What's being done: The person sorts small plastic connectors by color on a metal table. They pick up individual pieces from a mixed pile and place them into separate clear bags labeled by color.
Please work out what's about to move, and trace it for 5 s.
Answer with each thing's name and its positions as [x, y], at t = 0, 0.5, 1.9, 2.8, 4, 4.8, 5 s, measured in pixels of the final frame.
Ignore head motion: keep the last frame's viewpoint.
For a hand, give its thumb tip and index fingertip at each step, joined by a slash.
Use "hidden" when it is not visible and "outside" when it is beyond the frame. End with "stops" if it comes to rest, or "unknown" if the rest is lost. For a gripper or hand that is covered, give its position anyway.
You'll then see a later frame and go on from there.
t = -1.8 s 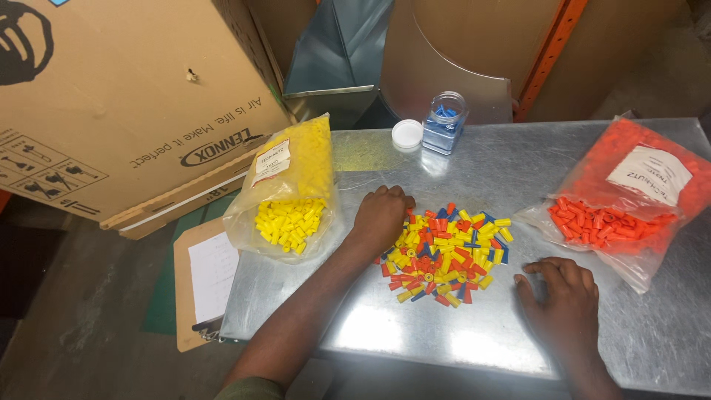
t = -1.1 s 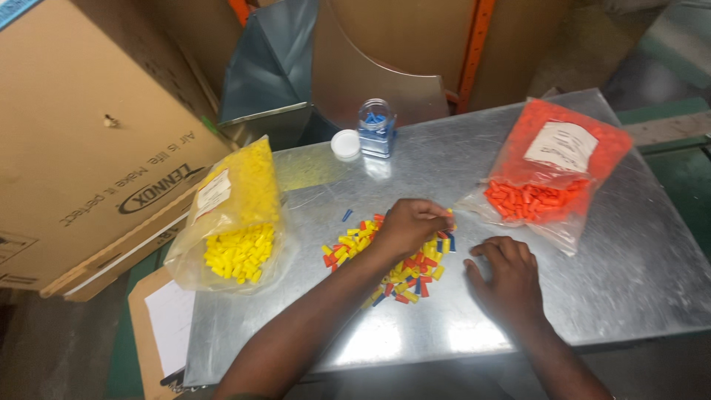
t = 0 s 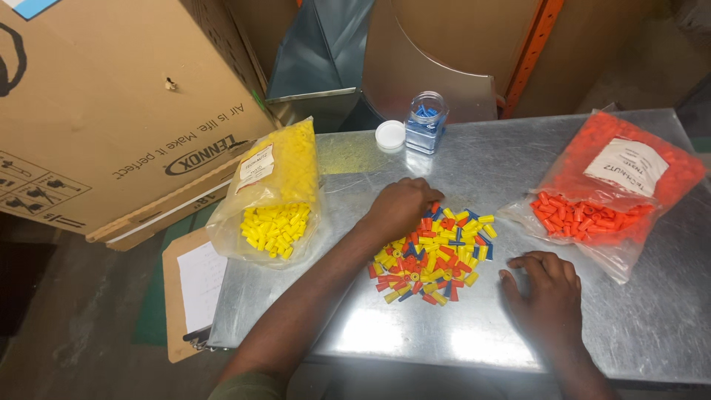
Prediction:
red wire connector: [435, 206] [445, 189] hidden hidden hidden hidden hidden
left hand: [428, 208]/[443, 197] [445, 194]/[451, 191] [442, 194]/[446, 195] [415, 173]/[420, 170] [427, 182]/[432, 184] [430, 213]/[429, 210] [420, 200]/[428, 200]

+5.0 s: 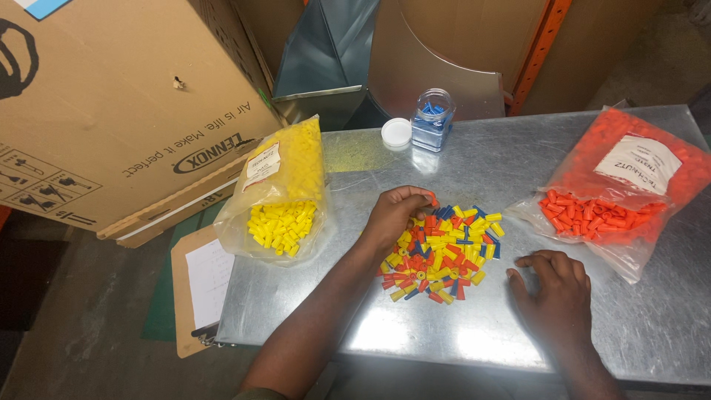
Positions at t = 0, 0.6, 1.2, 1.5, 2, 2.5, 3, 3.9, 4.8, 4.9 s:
left hand: [426, 199]/[434, 200] [600, 225]/[593, 224] [477, 191]/[485, 193] [424, 206]/[428, 212] [429, 224]/[430, 218] [437, 223]/[447, 214] [442, 208]/[450, 210] [443, 185]/[452, 188] [447, 196]/[457, 188] [432, 209]/[438, 206]

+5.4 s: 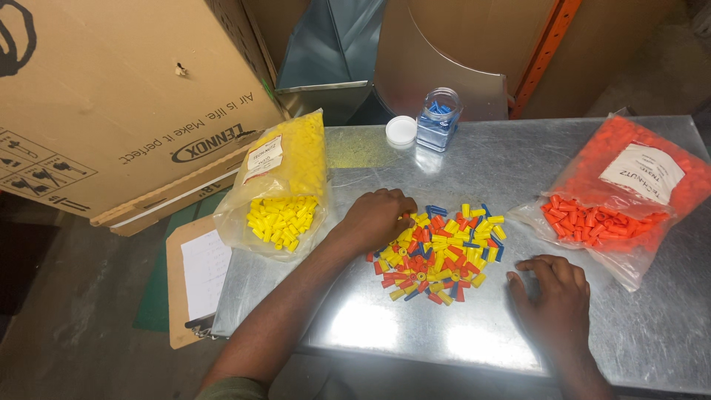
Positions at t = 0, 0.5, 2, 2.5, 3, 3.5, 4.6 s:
left hand: [412, 222]/[416, 211] [398, 201]/[403, 199] [370, 228]/[378, 218] [374, 216]/[381, 211] [266, 207]/[252, 201] [360, 230]/[380, 202] [274, 200]/[267, 195]

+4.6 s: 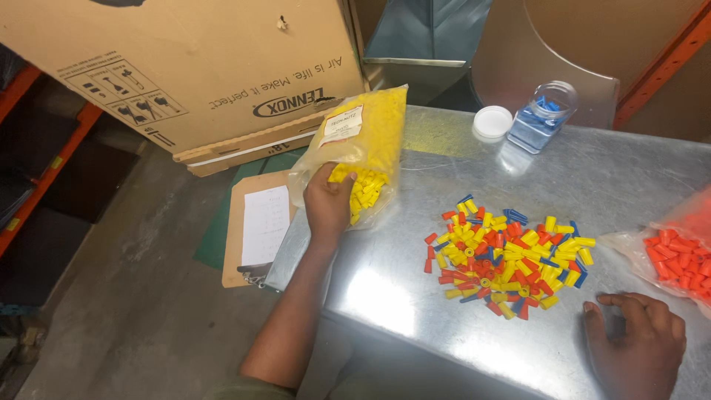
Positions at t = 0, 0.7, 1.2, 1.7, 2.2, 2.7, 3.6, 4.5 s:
yellow wire connector: hidden hidden [480, 186] [438, 229] hidden hidden hidden hidden
left hand: [353, 172]/[345, 165] [465, 213]/[481, 207] [483, 192]/[485, 185] [435, 228]/[438, 228] [371, 176]/[370, 179] [541, 248]/[545, 229] [521, 222]/[527, 218] [441, 220]/[441, 215]

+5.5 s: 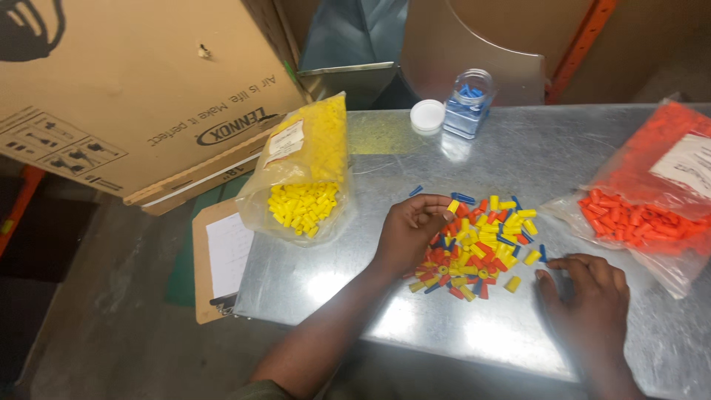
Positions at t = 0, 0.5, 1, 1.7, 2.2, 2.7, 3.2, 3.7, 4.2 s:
left hand: [450, 214]/[452, 203] [314, 203]/[313, 193] [445, 235]/[448, 224] [471, 234]/[499, 223] [451, 218]/[448, 218] [303, 197]/[304, 192] [463, 239]/[470, 222] [476, 238]/[493, 232] [477, 203]/[485, 192]

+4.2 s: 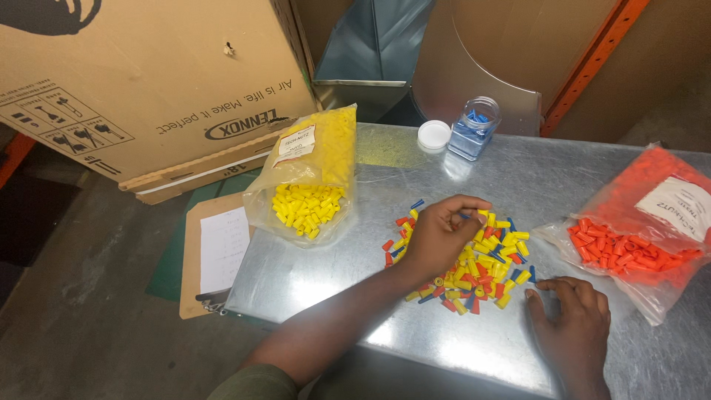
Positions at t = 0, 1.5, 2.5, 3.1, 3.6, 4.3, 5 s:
yellow wire connector: [414, 214] hidden [379, 219] hidden hidden hidden hidden
left hand: [483, 218]/[491, 208] [405, 219]/[421, 210] [381, 225]/[381, 221] [384, 213]/[388, 206] [422, 220]/[429, 213] [586, 258]/[581, 272] [448, 199]/[449, 201]

